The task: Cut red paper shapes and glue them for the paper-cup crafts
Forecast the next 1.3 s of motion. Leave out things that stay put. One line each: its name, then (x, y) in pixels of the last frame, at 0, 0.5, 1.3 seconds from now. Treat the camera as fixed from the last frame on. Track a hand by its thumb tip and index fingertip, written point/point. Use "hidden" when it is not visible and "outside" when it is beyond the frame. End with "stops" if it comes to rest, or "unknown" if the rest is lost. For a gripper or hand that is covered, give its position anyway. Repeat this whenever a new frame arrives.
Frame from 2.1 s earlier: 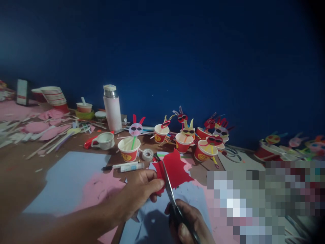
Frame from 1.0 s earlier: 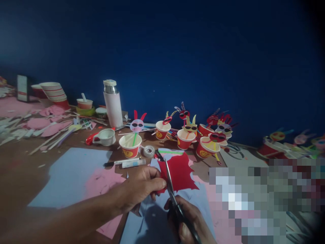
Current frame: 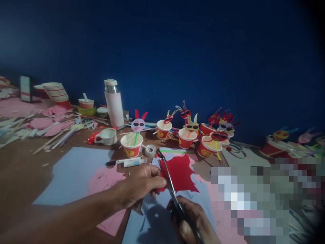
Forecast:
right hand: (178, 223)/(170, 214) (180, 218)/(171, 212) (178, 230)/(168, 216)

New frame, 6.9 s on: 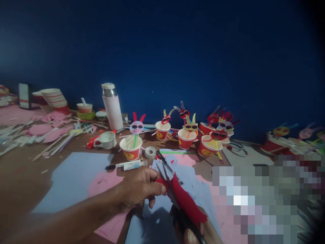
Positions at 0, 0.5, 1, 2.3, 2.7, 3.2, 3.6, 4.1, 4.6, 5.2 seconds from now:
black-handled scissors: hidden hidden (182, 200) (178, 208) (178, 207) (179, 208) (177, 205) (177, 206) (177, 208) (182, 208)
jagged red paper sheet: (185, 198) (186, 195) (176, 187) stops
small round red paper cutout: hidden hidden (162, 176) (164, 181) (164, 181) (164, 179) (164, 179) (163, 179) (163, 181) (168, 180)
left hand: (167, 190)/(161, 194) (169, 187)/(162, 190) (167, 177)/(161, 182) (167, 189)/(167, 188) (168, 189)/(167, 189) (168, 187)/(168, 187) (168, 187)/(167, 187) (167, 187)/(166, 188) (166, 191)/(166, 190) (174, 190)/(173, 191)

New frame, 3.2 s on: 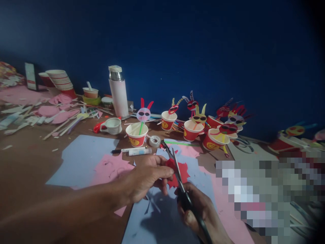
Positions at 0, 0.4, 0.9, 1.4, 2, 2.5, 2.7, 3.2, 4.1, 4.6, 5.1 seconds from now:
left hand: (173, 172)/(173, 173) (173, 172)/(173, 172) (172, 172)/(171, 173) (171, 175)/(171, 175) (181, 175)/(178, 176) (172, 173)/(171, 175) (173, 174)/(170, 175) (170, 174)/(166, 176) (167, 176)/(164, 175) (174, 170)/(169, 180) (170, 172)/(166, 177)
right hand: (183, 212)/(177, 199) (182, 213)/(176, 199) (181, 212)/(176, 200) (181, 212)/(176, 201) (188, 209)/(179, 198) (186, 214)/(177, 203) (186, 214)/(178, 203) (186, 218)/(178, 202) (180, 223)/(179, 205) (186, 216)/(180, 199) (187, 218)/(179, 202)

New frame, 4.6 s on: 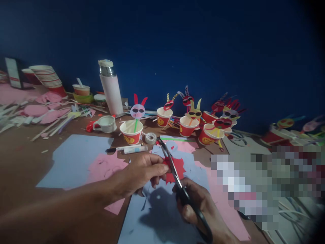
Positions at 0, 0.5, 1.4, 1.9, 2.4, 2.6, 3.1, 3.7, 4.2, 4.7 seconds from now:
black-handled scissors: (181, 188) (180, 190) (179, 190) (182, 189) (180, 190) (179, 190) (181, 193) (179, 194) (181, 195) (184, 196)
small round red paper cutout: (167, 163) (166, 163) (166, 164) (168, 164) (165, 164) (164, 165) (163, 165) (161, 168) (160, 170) (160, 172)
left hand: (169, 166)/(164, 177) (165, 168)/(161, 174) (164, 168)/(158, 173) (167, 165)/(161, 172) (164, 168)/(160, 173) (164, 170)/(158, 174) (163, 170)/(161, 171) (160, 176)/(160, 177) (160, 176)/(158, 177) (159, 179)/(157, 179)
right hand: (180, 211)/(176, 195) (182, 214)/(175, 197) (181, 217)/(175, 199) (184, 213)/(176, 196) (183, 217)/(175, 198) (183, 216)/(174, 198) (184, 217)/(176, 200) (184, 220)/(175, 203) (185, 219)/(177, 205) (188, 220)/(182, 206)

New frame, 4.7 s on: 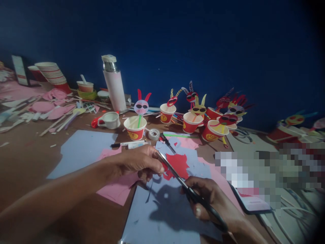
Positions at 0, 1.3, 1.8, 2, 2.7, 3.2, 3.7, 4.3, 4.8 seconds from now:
black-handled scissors: (188, 190) (193, 174) (194, 174) (198, 174) (184, 176) (184, 178) (183, 177) (185, 180) (185, 183)
small round red paper cutout: (165, 166) (182, 189) (183, 188) (174, 170) (174, 157) (174, 159) (173, 159) (170, 159) (168, 159)
left hand: (163, 173)/(162, 173) (179, 186)/(176, 188) (185, 191)/(176, 190) (176, 170)/(170, 172) (174, 158)/(171, 160) (175, 161)/(171, 161) (174, 161)/(171, 162) (170, 161)/(167, 163) (169, 162)/(167, 162)
right hand: (192, 212)/(185, 199) (187, 192)/(187, 175) (186, 190)/(189, 174) (202, 186)/(190, 177) (193, 193)/(176, 184) (192, 194)/(177, 186) (190, 195)/(177, 187) (187, 199)/(180, 186) (182, 203)/(179, 189)

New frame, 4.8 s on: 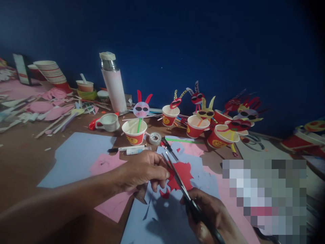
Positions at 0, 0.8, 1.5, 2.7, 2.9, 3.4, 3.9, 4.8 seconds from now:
black-handled scissors: (189, 201) (198, 192) (192, 202) (208, 179) (207, 180) (209, 199) (171, 219) hidden
small round red paper cutout: (170, 173) (169, 167) (172, 174) (169, 165) (169, 164) (167, 162) (166, 154) hidden
left hand: (170, 177)/(168, 177) (169, 169)/(163, 171) (171, 174)/(168, 175) (166, 162)/(166, 172) (166, 162)/(165, 170) (165, 160)/(162, 166) (164, 154)/(160, 159) (170, 185)/(170, 183)
right hand: (186, 229)/(182, 207) (204, 211)/(191, 198) (197, 232)/(186, 209) (208, 187)/(201, 184) (205, 186)/(200, 182) (201, 206)/(196, 189) (198, 241)/(177, 211) unknown

